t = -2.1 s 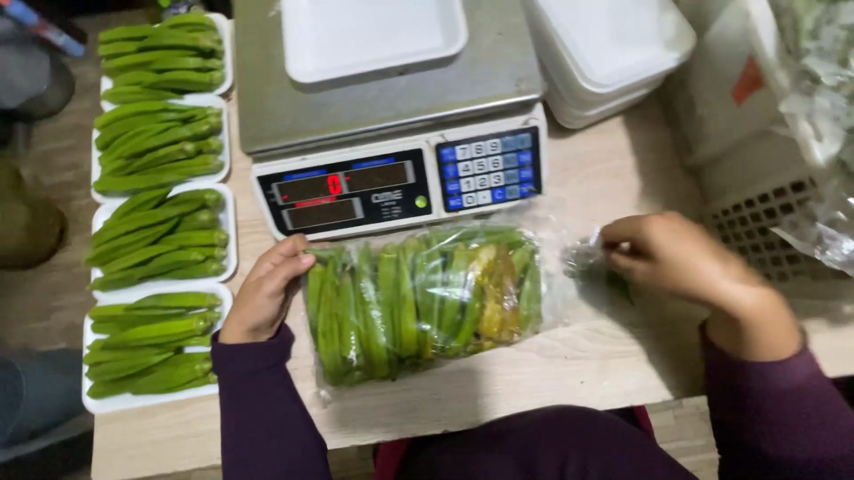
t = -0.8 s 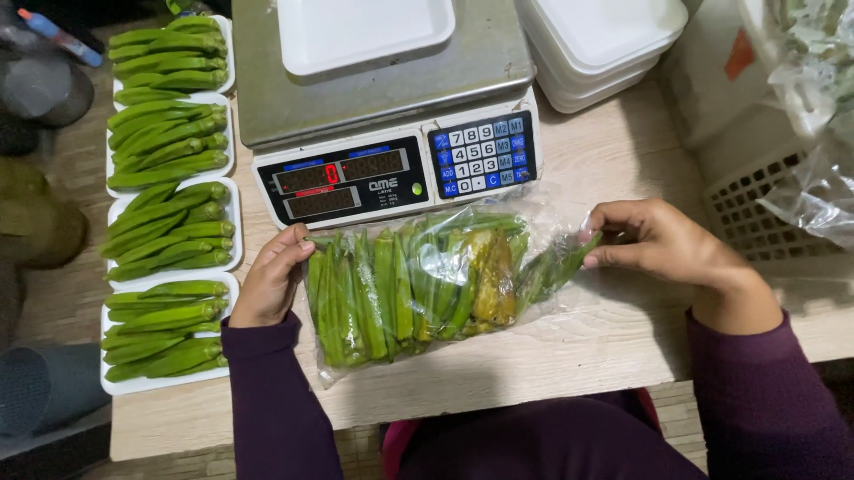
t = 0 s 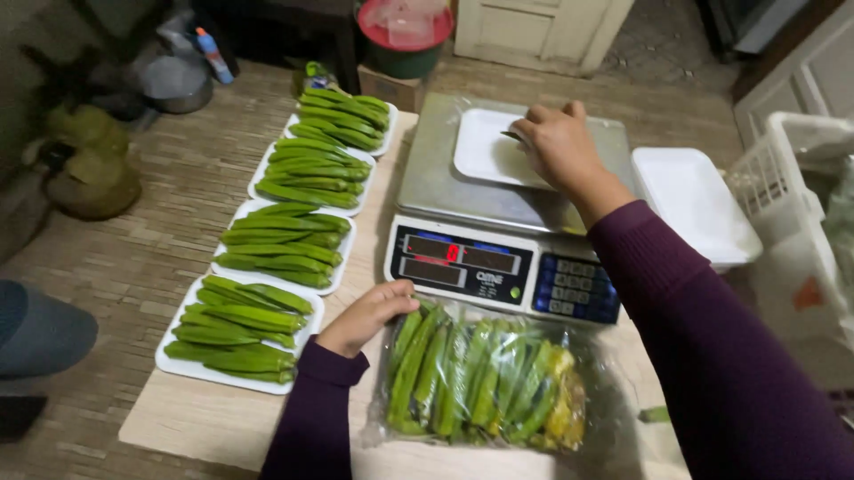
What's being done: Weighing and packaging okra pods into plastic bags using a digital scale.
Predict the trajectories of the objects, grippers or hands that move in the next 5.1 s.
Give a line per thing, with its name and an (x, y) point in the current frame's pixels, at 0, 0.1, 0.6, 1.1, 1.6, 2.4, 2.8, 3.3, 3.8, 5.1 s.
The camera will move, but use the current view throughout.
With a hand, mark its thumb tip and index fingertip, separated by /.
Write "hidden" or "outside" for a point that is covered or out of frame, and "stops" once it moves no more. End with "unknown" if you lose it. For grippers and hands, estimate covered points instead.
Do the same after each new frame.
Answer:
pair of okra pods: (515, 136) (515, 136) (539, 139) (536, 143) stops
green okra pod: hidden hidden hidden hidden hidden (579, 353) (666, 378) (576, 177) (535, 164) (529, 175)
left hand: (416, 299)/(407, 306) (414, 299)/(408, 307) (417, 301)/(403, 307) (409, 308)/(399, 311) (390, 297)/(383, 304) (385, 298)/(380, 305) (398, 301)/(386, 307) (407, 304)/(391, 307) (408, 307)/(395, 312) (396, 303)/(386, 309)
right hand: (520, 141)/(511, 129) (522, 147)/(520, 130) (566, 131)/(555, 121) (651, 212)/(661, 228) (625, 412)/(620, 392) (598, 367)/(583, 342) (697, 399)/(696, 380) (613, 185)/(618, 174) (578, 171)/(590, 165) (655, 354)/(651, 346)

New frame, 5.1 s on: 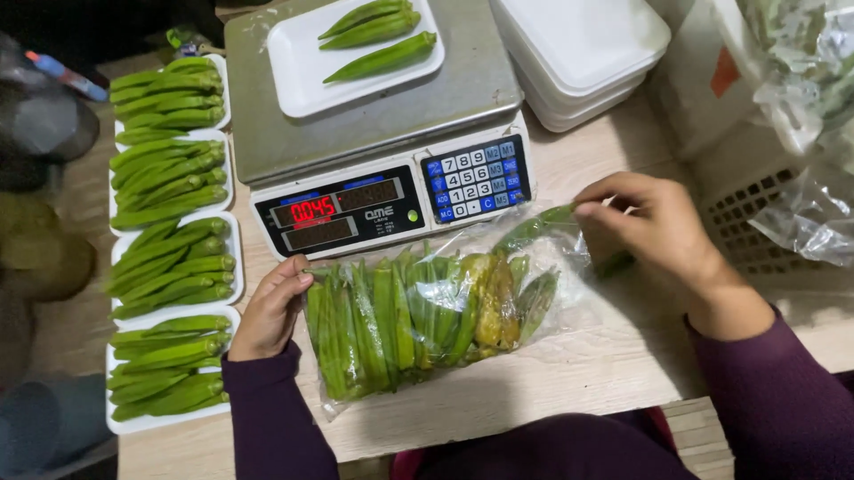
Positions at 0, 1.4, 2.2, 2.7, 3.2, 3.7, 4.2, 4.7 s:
clear plastic bag of okra: (427, 317) (422, 315) (423, 312) (423, 319) (417, 322) (425, 322) (446, 334) (450, 335)
green okra pod: (536, 228) (377, 62) (363, 47) (366, 55) stops
left hand: (308, 275)/(301, 285) (312, 269)/(306, 284) (313, 271)/(301, 286) (308, 279)/(300, 284) (293, 277)/(294, 285) (295, 279)/(295, 287) (521, 279)/(519, 229) (461, 283)/(456, 284)
right hand: (577, 214)/(574, 206) (400, 54)/(394, 41) (404, 41)/(397, 24) (600, 208)/(581, 207) (544, 278)/(533, 272) (557, 284)/(544, 278) (541, 268)/(533, 257) (601, 254)/(587, 246)

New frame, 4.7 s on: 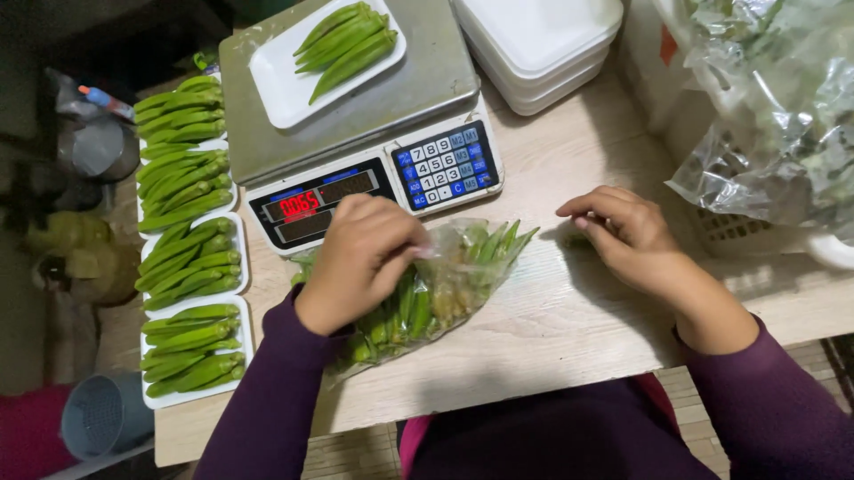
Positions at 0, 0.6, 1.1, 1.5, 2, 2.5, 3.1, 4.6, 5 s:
clear plastic bag of okra: (416, 300) (397, 212) (399, 246) (407, 280) (479, 266) (429, 302) (438, 307) (433, 304) (432, 301)
left hand: (425, 252)/(421, 253) (259, 251)/(253, 263) (331, 405)/(193, 325) (371, 379)/(285, 344) (452, 364)/(392, 277) (386, 374)/(353, 295) (509, 250)/(509, 233) (434, 142)/(447, 167) (411, 149)/(416, 151)
right hand: (575, 223)/(561, 216) (430, 200)/(413, 170) (383, 192)/(375, 210) (310, 230)/(319, 239) (476, 200)/(471, 211) (530, 197)/(510, 175) (518, 286)/(522, 276) (468, 396)/(494, 386) (502, 407)/(510, 369)

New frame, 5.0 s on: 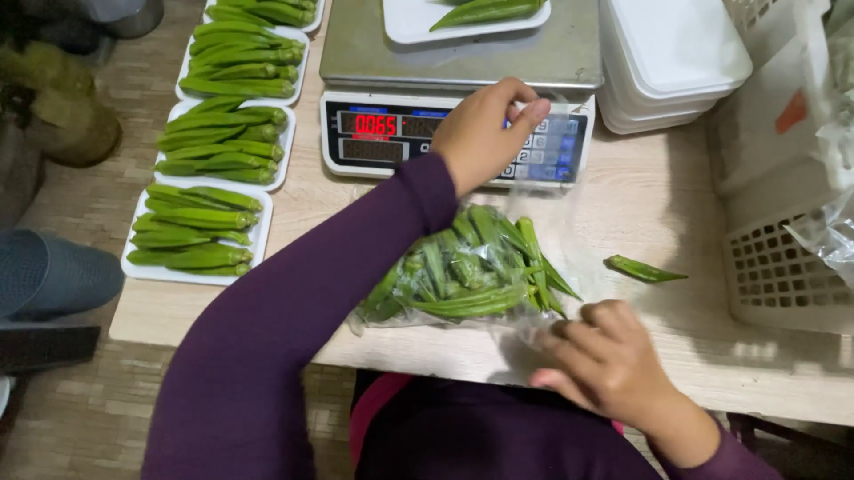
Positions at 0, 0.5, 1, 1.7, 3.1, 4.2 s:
clear plastic bag of okra: (454, 269) (467, 262) (461, 265) (489, 267) stops
green okra pod: hidden (548, 256) (545, 229) (557, 33) outside outside
left hand: (539, 105)/(530, 113) (512, 305)/(527, 259) (392, 224)/(404, 194) (312, 151)/(309, 125) (340, 150)/(339, 125) (423, 49)/(404, 6)
right hand: (533, 378)/(549, 346) (583, 260)/(561, 244) (561, 236)/(542, 243) (577, 55)/(588, 29) outside outside

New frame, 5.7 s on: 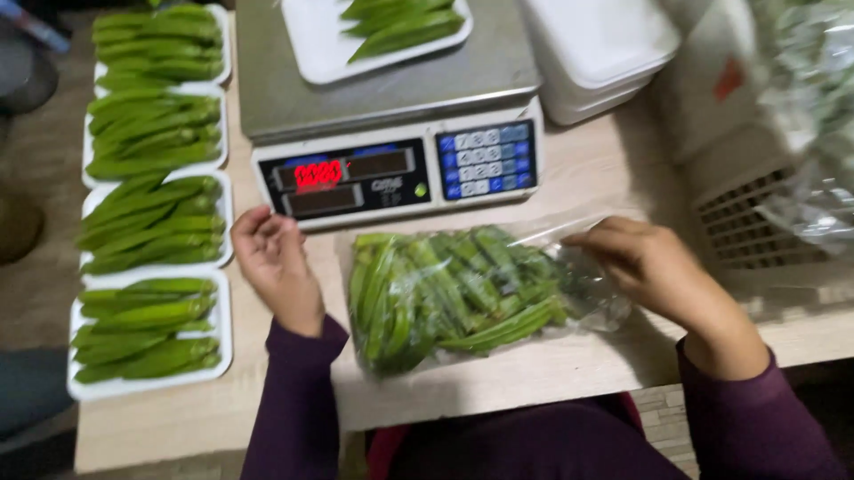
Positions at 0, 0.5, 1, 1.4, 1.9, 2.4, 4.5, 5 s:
green okra pod: hidden (531, 264) (598, 213) (365, 44) (349, 50) hidden (349, 54) (349, 54)
left hand: (285, 225)/(264, 215) (288, 221)/(268, 210) (290, 224)/(271, 211) (291, 219)/(273, 207) (284, 218)/(271, 204) (298, 223)/(281, 208) (351, 245)/(349, 235) (354, 243)/(355, 244)
right hand: (587, 264)/(563, 247) (536, 280)/(525, 245) (630, 206)/(621, 188) (407, 19)/(395, 8) (375, 33)/(373, 24) unknown

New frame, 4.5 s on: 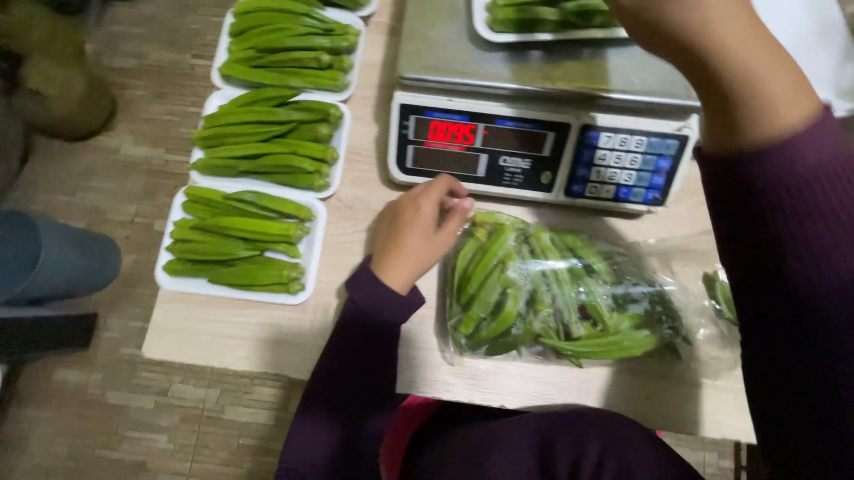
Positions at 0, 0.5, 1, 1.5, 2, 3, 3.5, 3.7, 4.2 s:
green okra pod: hidden hidden hidden hidden (634, 272) outside outside outside hidden
right hand: (622, 25)/(628, 12) (785, 290)/(755, 280) (757, 283)/(733, 276) (696, 263)/(693, 260) (643, 270)/(646, 251) outside outside outside (673, 78)/(685, 50)

